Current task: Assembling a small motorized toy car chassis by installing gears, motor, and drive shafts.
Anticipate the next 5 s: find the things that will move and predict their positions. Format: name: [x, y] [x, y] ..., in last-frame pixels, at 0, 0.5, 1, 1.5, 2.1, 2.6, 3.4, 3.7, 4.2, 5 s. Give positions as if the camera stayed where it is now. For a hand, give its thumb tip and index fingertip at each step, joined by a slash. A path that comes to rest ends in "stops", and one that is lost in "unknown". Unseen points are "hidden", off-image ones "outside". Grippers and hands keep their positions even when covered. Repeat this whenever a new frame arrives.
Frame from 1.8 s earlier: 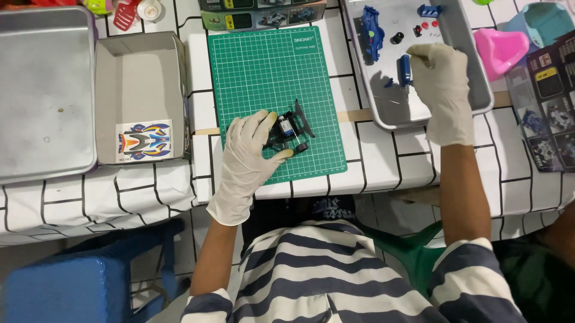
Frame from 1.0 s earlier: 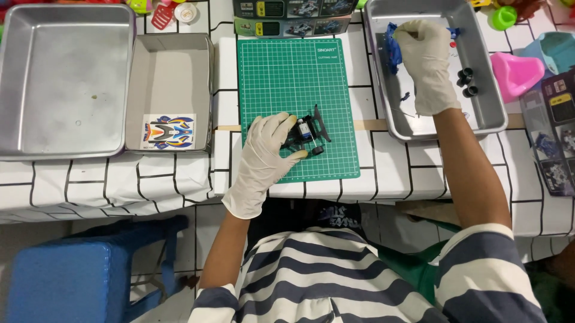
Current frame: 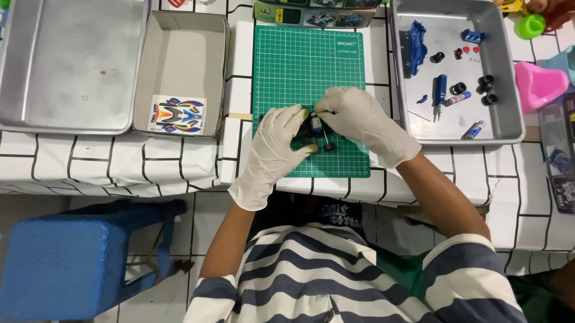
left hand: [317, 151]/[307, 111] [320, 154]/[308, 115] [327, 112]/[325, 106] [319, 113]/[322, 109] [316, 114]/[320, 108] [318, 117]/[321, 112] [325, 153]/[320, 115] [324, 152]/[317, 114] [325, 157]/[319, 120] [334, 152]/[314, 99]
right hand: [323, 116]/[316, 113] [344, 144]/[338, 135] [329, 153]/[337, 142] [331, 154]/[336, 145] [330, 153]/[337, 144] [331, 151]/[338, 143] [332, 148]/[343, 141] [332, 148]/[341, 142] [330, 145]/[338, 140] [476, 87]/[476, 88]

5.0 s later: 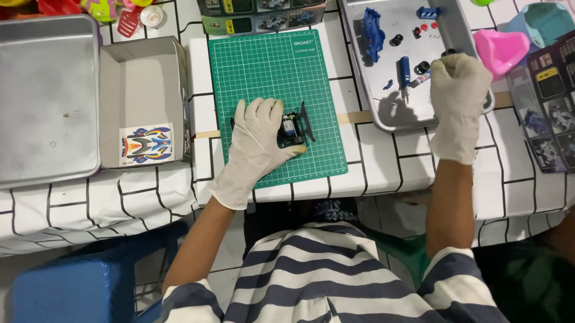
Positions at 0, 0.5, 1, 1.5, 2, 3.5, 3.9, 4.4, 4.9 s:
black toy wheel: [422, 67] [428, 45] [297, 94] [294, 105] [294, 104] [291, 105] [291, 107] stops
left hand: [308, 152]/[277, 103] [305, 146]/[270, 107] [307, 142]/[286, 93] [305, 145]/[288, 97] [303, 150]/[288, 99] [286, 149]/[285, 95] [289, 150]/[290, 99] [291, 147]/[291, 98] [290, 151]/[279, 104]
right hand: [434, 63]/[435, 64] [429, 46]/[426, 38] [300, 104]/[296, 89] [297, 110]/[291, 99] [299, 110]/[293, 100] [294, 149]/[284, 91] [296, 151]/[283, 102] [303, 152]/[285, 101] [307, 135]/[303, 75]

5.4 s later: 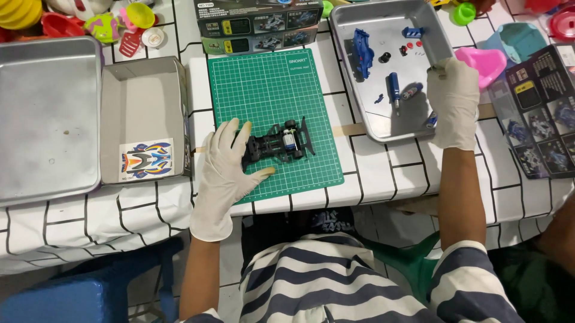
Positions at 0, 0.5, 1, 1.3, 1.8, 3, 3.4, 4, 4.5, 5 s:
thin metal axle: [377, 114] [377, 113] [384, 106] [424, 86] hidden [419, 105] stops
black toy wheel: [438, 86] [438, 86] [438, 86] [439, 83] [441, 78] [411, 67] stops
right hand: [444, 75]/[434, 72] [381, 117]/[374, 106] [382, 115]/[382, 108] [433, 93]/[432, 81] [448, 81]/[437, 73] [418, 68]/[415, 48] [416, 68]/[410, 60] [415, 67]/[412, 54] [414, 69]/[409, 63] [413, 69]/[410, 61]

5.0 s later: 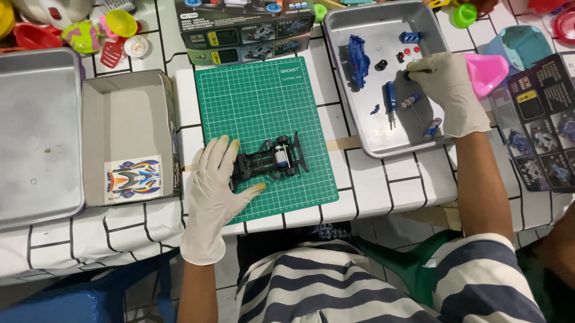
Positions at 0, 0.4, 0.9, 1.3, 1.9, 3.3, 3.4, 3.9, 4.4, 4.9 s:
right hand: [411, 75]/[408, 67] [416, 73]/[416, 60] [413, 74]/[411, 66] [413, 74]/[412, 66] [413, 74]/[411, 69] [402, 59]/[393, 54] [394, 61]/[384, 53] [390, 64]/[382, 56] stops

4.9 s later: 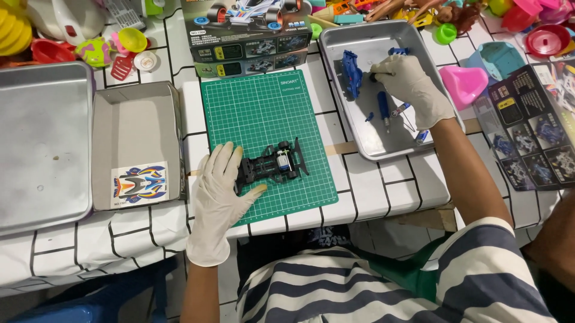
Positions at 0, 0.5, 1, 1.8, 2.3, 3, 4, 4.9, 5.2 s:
black toy wheel: [374, 77] [374, 81] [376, 76] [377, 71] [380, 66] [380, 67] [380, 63] [388, 63] [388, 64]
right hand: [379, 75]/[372, 68] [377, 85]/[371, 72] [372, 85]/[371, 68] [374, 77]/[374, 55] [376, 72]/[376, 56] [370, 73]/[374, 56] [371, 70]/[374, 56] [385, 66]/[389, 73] [378, 65]/[385, 70]

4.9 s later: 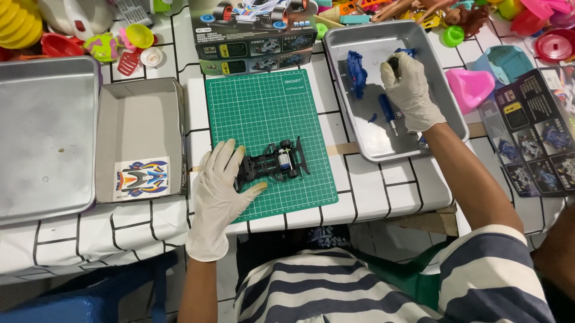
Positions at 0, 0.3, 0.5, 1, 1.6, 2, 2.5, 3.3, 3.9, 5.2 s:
black toy wheel: [393, 64] [392, 64] [394, 64] [392, 67] [397, 61] [392, 61] [393, 58] [402, 90] stops
right hand: [389, 67]/[394, 74] [383, 66]/[390, 71] [384, 67]/[392, 71] [392, 69]/[401, 79] [392, 60]/[392, 70] [390, 60]/[390, 71] [391, 60]/[386, 43] [404, 88]/[407, 80] [415, 99]/[419, 89] [410, 120]/[408, 115]

